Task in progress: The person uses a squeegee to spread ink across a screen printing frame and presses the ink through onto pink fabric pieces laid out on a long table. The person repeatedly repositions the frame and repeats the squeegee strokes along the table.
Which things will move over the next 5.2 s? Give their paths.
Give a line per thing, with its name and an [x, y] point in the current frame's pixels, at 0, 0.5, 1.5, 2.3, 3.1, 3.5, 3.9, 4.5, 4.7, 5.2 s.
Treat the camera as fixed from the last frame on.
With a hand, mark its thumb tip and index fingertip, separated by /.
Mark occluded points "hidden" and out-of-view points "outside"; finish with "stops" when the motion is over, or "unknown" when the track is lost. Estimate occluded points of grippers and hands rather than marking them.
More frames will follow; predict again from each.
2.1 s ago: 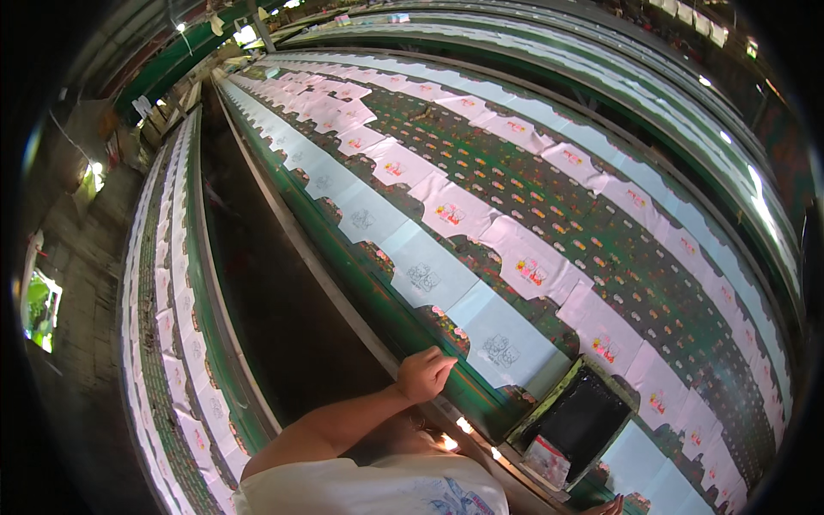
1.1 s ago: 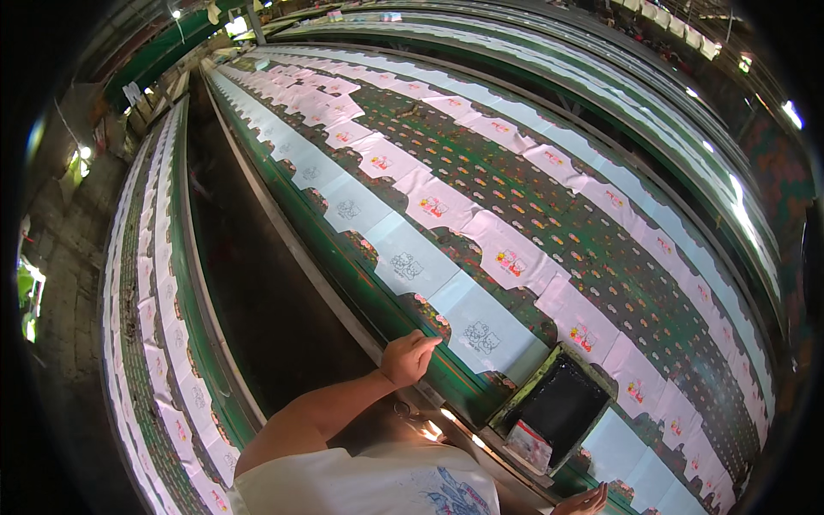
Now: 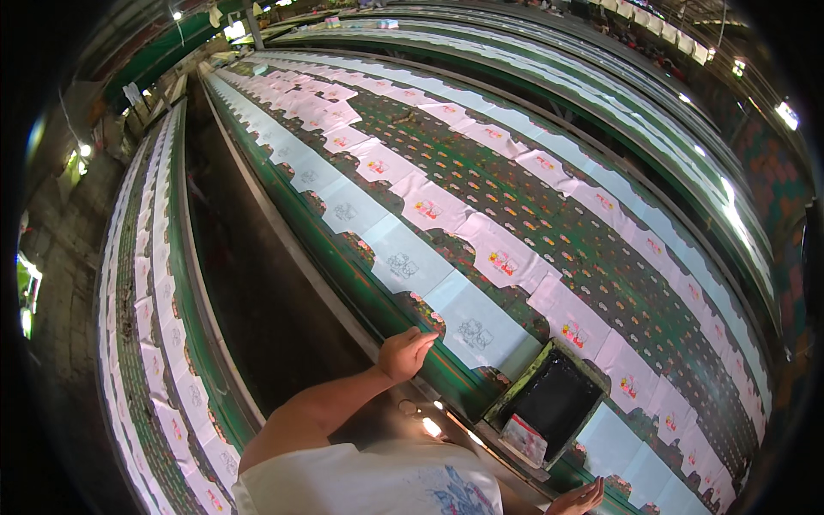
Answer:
green wooden screen printing frame: [547, 406] [547, 406] [547, 406] [546, 403] [595, 449] [595, 448] [600, 452] [599, 454] [599, 451] [605, 454]
metal squeegee with red edge: [524, 439] [524, 439] [524, 439] [518, 435] [579, 485] [589, 481] [610, 452] [595, 462] [581, 478] [575, 485]
left hand: [430, 343]/[435, 335] [428, 342]/[435, 332] [424, 335]/[432, 325] [497, 393]/[516, 377] [556, 448]/[566, 440] [554, 448]/[564, 442] [563, 452]/[577, 436] [567, 449]/[578, 437] [565, 449]/[578, 436] [564, 454]/[580, 446]
right hand: [592, 482]/[597, 479] [592, 482]/[598, 478] [591, 486]/[597, 481] [550, 462]/[559, 450] [578, 508]/[591, 497] [587, 496]/[592, 482] [618, 461]/[617, 449] [600, 476]/[600, 458] [585, 492]/[587, 474] [591, 504]/[605, 492]

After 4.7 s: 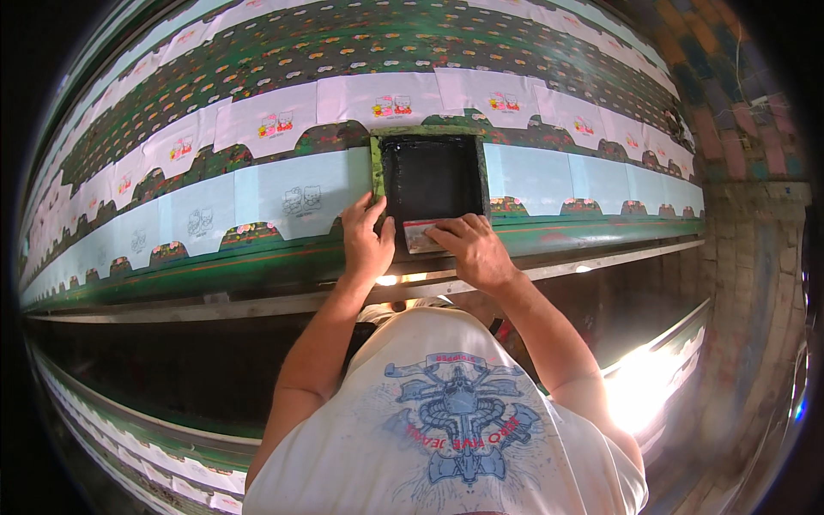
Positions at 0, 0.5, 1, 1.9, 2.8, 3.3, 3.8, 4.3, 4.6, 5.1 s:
green wooden screen printing frame: [430, 193] [422, 192] [498, 192] [514, 184] [506, 192] [511, 188] [514, 182] [520, 176] [517, 179] [525, 183]
metal squeegee with red edge: [434, 236] [432, 246] [512, 238] [531, 226] [523, 202] [540, 233] [546, 231] [546, 231] [546, 231] [565, 233]
left hand: [387, 222]/[384, 200] [388, 228]/[391, 208] [484, 221]/[489, 206] [498, 218]/[500, 198] [491, 214]/[497, 196] [495, 212]/[501, 193] [495, 209]/[499, 193] [503, 213]/[502, 189] [496, 216]/[501, 189] [529, 217]/[538, 202]
right hand: [456, 247]/[431, 229] [479, 253]/[486, 229] [560, 249]/[562, 231] [562, 236]/[551, 223] [554, 212]/[539, 194] [560, 259]/[553, 240] [707, 422]/[685, 431] [698, 396]/[709, 388] [629, 256]/[628, 249] [592, 242]/[591, 227]

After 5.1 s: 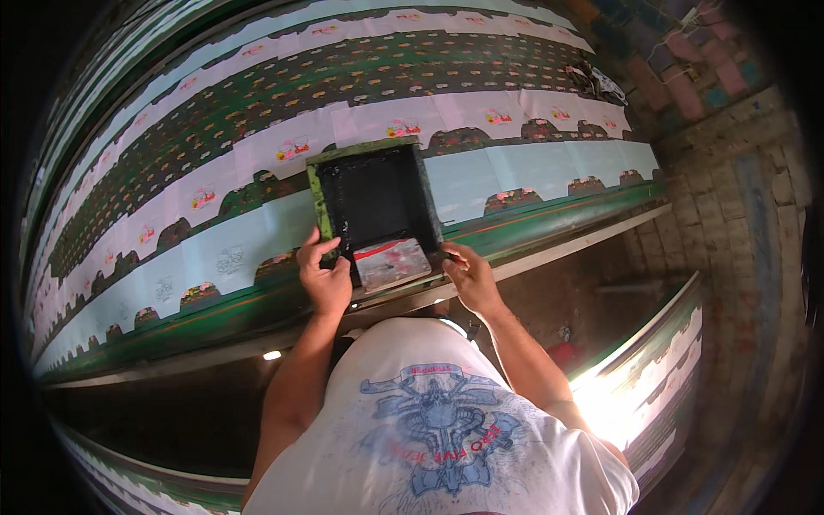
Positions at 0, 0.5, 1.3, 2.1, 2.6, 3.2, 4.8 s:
green wooden screen printing frame: [375, 215] [451, 198] [450, 193] [450, 200] [449, 198] [493, 183] [539, 179]
metal squeegee with red edge: [391, 264] [466, 241] [465, 223] [450, 189] [464, 244] [508, 230] [543, 169]
left hand: [339, 258]/[337, 241] [410, 239]/[410, 226] [418, 232]/[408, 210] [411, 231]/[409, 212] [416, 233]/[410, 209] [458, 220]/[461, 204] [514, 214]/[519, 210]
right hand: [445, 263]/[444, 244] [514, 247]/[511, 230] [484, 222]/[466, 216] [469, 194]/[446, 184] [481, 263]/[465, 241] [541, 233]/[538, 214] [559, 175]/[541, 165]

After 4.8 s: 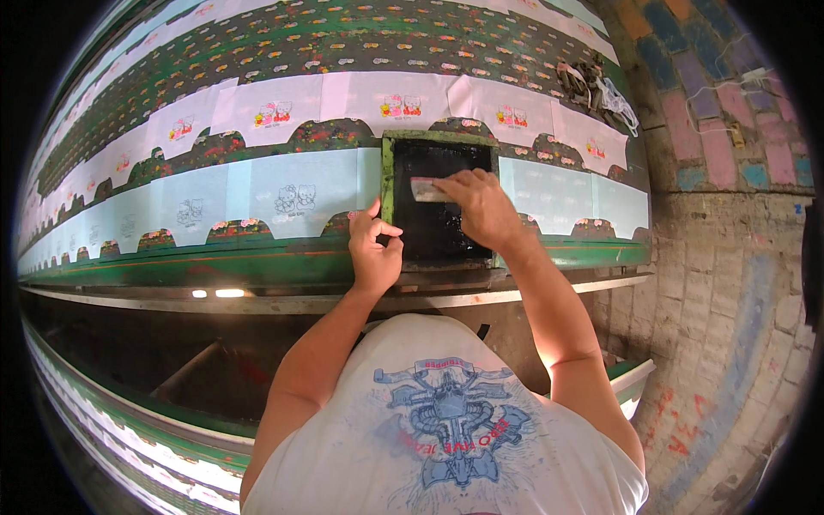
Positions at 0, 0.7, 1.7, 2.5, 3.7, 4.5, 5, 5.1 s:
green wooden screen printing frame: [440, 200] [440, 208] [540, 207] [553, 208] [558, 208] [610, 215] stops
metal squeegee with red edge: [440, 189] [441, 264] [558, 257] [555, 164] [557, 257] [626, 256] [630, 237] [628, 215]
left hand: [391, 236]/[393, 234] [386, 237]/[388, 233] [500, 232]/[504, 228] [516, 227]/[520, 209] [514, 236]/[523, 220] [585, 238]/[589, 230] stops
right hand: [466, 202]/[441, 183] [471, 280]/[479, 250] [566, 278]/[571, 260] [571, 176]/[559, 161] [585, 268]/[589, 247] [630, 273]/[635, 258] [640, 238]/[633, 230] [638, 220]/[632, 210]

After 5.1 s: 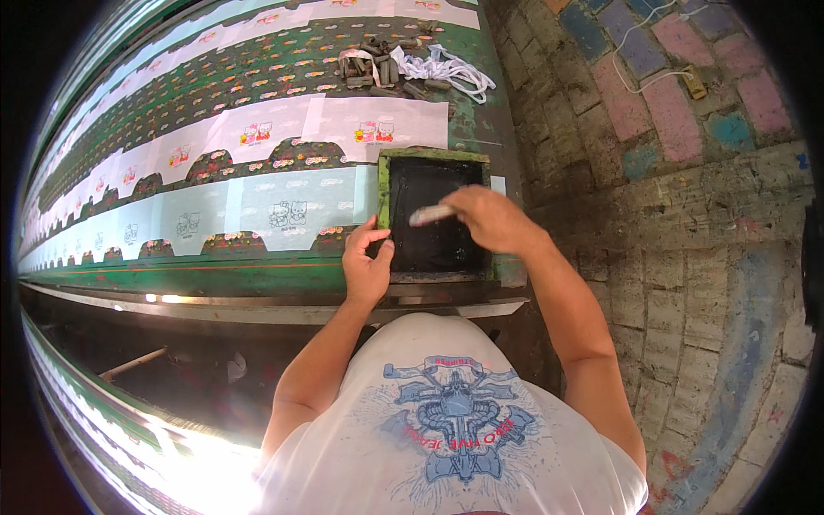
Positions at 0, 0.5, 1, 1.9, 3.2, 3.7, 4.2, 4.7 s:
green wooden screen printing frame: [435, 215] [435, 217] [432, 218] [559, 209] [470, 53] [448, 69] [456, 20] outside
metal squeegee with red edge: [439, 212] [436, 198] [431, 271] [561, 264] [506, 98] [486, 86] [492, 32] [482, 9]
left hand: [387, 248]/[386, 234] [387, 247]/[387, 229] [388, 248]/[387, 228] [520, 245]/[520, 228] [464, 113]/[445, 97] [464, 119]/[446, 113] [485, 53]/[475, 49] [472, 26]/[463, 20]
right hand: [464, 218]/[446, 205] [461, 210]/[437, 192] [448, 290]/[435, 265] [605, 256]/[600, 239] [524, 59]/[508, 52] [479, 37]/[459, 38] outside/[455, 3] outside

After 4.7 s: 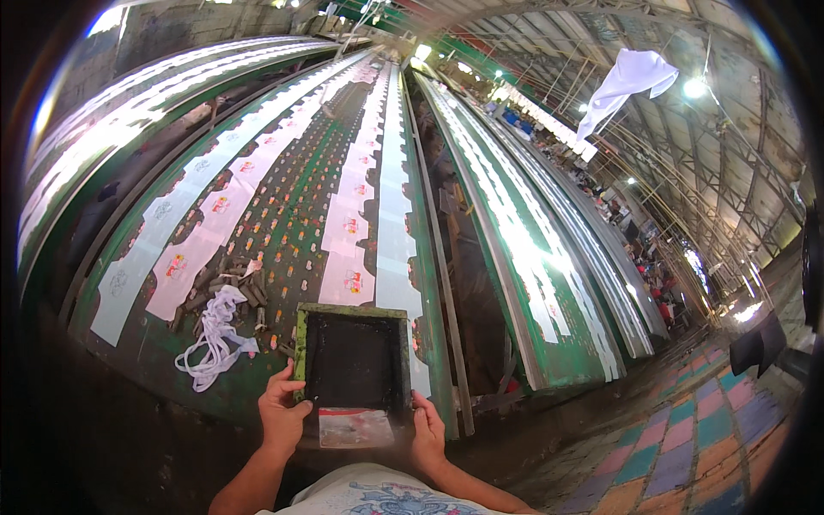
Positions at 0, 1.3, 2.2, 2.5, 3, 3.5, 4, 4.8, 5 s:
green wooden screen printing frame: [354, 371] [439, 390] [435, 485] [410, 448] [396, 382] [393, 385] [386, 388] [391, 383] [394, 382]
metal squeegee with red edge: [355, 429] [468, 422] [475, 474] [450, 440] [432, 383] [443, 383] [439, 387] [392, 379] [422, 384]
left hand: [310, 406]/[303, 386] [430, 435]/[417, 421] [463, 513]/outside [439, 479]/[425, 486] [418, 416]/[412, 413] [410, 419]/[404, 417] [412, 426]/[406, 426] [407, 421]/[395, 422] [408, 420]/[396, 420]
right hand: [417, 409]/[411, 394] [483, 380]/[469, 372] [462, 438]/[438, 438] [439, 404]/[414, 397] [422, 352]/[403, 343] [450, 363]/[441, 359] [446, 377]/[438, 385] [399, 364]/[390, 381] [429, 373]/[421, 386]

